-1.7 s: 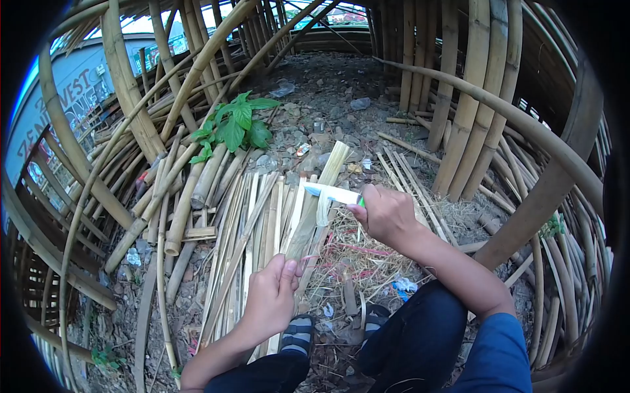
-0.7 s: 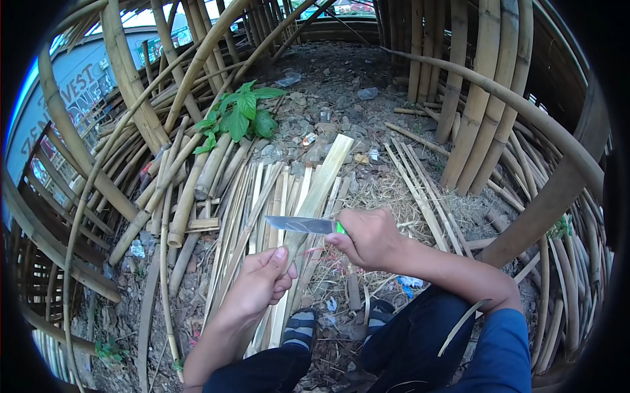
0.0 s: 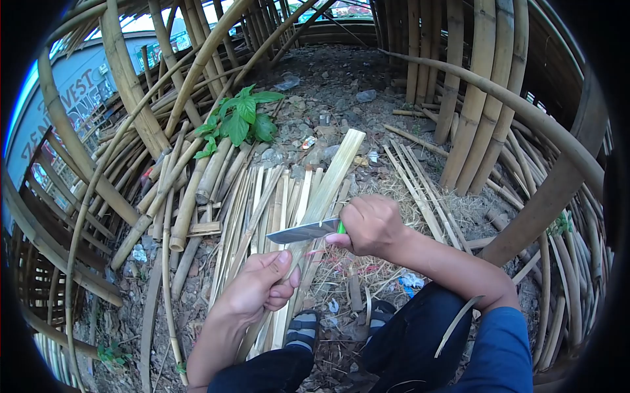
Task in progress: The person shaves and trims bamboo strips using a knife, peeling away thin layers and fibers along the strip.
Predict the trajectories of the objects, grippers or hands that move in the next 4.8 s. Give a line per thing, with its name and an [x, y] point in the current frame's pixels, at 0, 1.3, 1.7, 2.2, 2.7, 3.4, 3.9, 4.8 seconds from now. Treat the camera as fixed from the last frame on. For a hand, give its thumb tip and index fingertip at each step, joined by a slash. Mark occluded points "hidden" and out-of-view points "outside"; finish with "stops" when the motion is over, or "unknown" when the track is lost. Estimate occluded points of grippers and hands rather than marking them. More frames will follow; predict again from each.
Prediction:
knife with green handle: [314, 230] [293, 242] [357, 150] [305, 244] [358, 161] [300, 232] [303, 241] [309, 242]
flat bamboo strip: [315, 212] [304, 212] [322, 232] [322, 213] [310, 222] [317, 201] [316, 201] [321, 205]
left hand: [286, 248]/[295, 280] [277, 248]/[285, 278] [287, 266]/[288, 299] [284, 256]/[289, 289] [274, 260]/[279, 294] [289, 245]/[307, 253] [296, 253]/[299, 257] [299, 251]/[303, 266]
right hand: [323, 238]/[357, 222] [306, 251]/[337, 238] [367, 171]/[383, 183] [323, 251]/[352, 238] [356, 186]/[382, 190] [315, 245]/[341, 234] [318, 251]/[346, 237] [323, 250]/[350, 240]

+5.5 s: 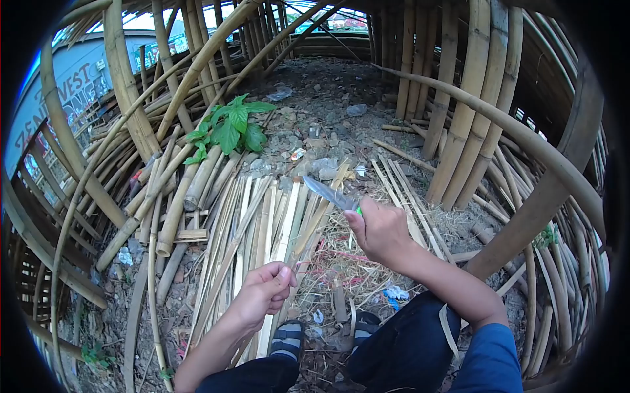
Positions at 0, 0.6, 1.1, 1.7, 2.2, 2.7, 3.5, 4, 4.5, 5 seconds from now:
knife with green handle: [337, 198] [294, 256] [356, 190] [295, 247] [307, 228] [343, 188] [289, 251] [310, 201] [297, 223] [283, 246]
left hand: [288, 267]/[294, 285] [289, 263]/[297, 282] [288, 272]/[296, 290] [294, 269]/[302, 285] [295, 269]/[303, 283] [295, 271]/[302, 287] [282, 264]/[294, 285] [280, 268]/[287, 290] [283, 273]/[295, 299] [280, 268]/[278, 279]
right hand: [342, 216]/[365, 219] [306, 263]/[338, 251] [361, 204]/[377, 213] [308, 263]/[336, 252] [319, 239]/[348, 235] [352, 200]/[372, 206] [307, 257]/[331, 252] [320, 217]/[344, 220] [360, 190]/[372, 201] [297, 255]/[321, 248]

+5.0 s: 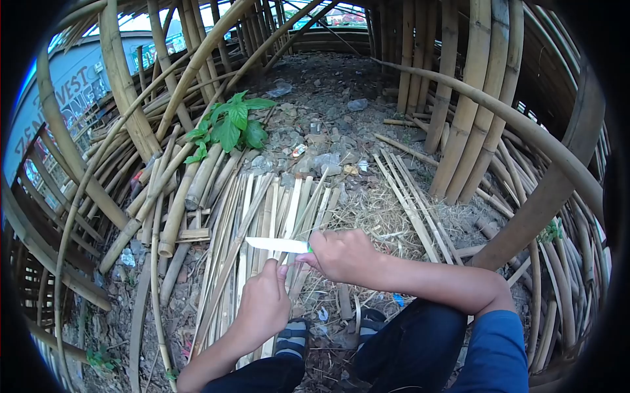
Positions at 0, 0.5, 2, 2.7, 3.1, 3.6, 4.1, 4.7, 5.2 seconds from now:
knife with green handle: [286, 246] [291, 247] [305, 214] [346, 184] [299, 228] [363, 173] [299, 239] [301, 248] [339, 190]
flat bamboo strip: [302, 223] [305, 223] [293, 229] [300, 234] [298, 224] [291, 228] [307, 227] [315, 235] [303, 239]
left hand: [284, 269]/[281, 279] [284, 273]/[276, 275] [279, 270]/[272, 273] [285, 272]/[280, 279] [284, 270]/[279, 279] [275, 266]/[271, 275] [294, 266]/[296, 286] [300, 269]/[298, 285] [291, 271]/[287, 286]
right hand: [301, 255]/[325, 247] [303, 259]/[328, 251] [309, 237]/[334, 231] [351, 206]/[365, 212] [309, 244]/[333, 235] [373, 185]/[387, 198] [314, 249]/[337, 240] [315, 259]/[338, 251] [343, 208]/[363, 211]

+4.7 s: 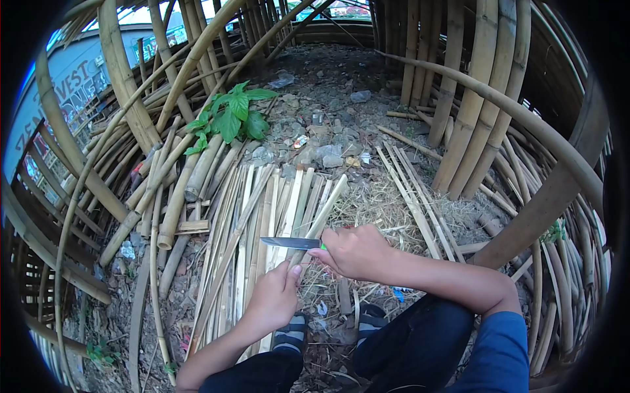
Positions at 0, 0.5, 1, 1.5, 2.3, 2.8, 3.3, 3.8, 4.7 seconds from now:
knife with green handle: [299, 244] [340, 183] [337, 191] [316, 197] [318, 211] [370, 173] [325, 207] [302, 240] [398, 154]
flat bamboo strip: [314, 230] [301, 234] [307, 223] [292, 223] [299, 221] [302, 218] [305, 216] [319, 219] [322, 234]
left hand: [297, 265]/[295, 281] [288, 267]/[285, 282] [289, 263]/[281, 272] [280, 262]/[271, 268] [286, 259]/[278, 267] [281, 264]/[274, 273] [288, 254]/[291, 271] [294, 255]/[307, 284] [297, 254]/[307, 289]
right hand: [313, 255]/[338, 246] [343, 202]/[365, 205] [346, 206]/[364, 211] [323, 213]/[344, 218] [329, 224]/[353, 222] [376, 189]/[391, 199] [339, 221]/[358, 223] [316, 250]/[342, 236] [382, 165]/[369, 176]

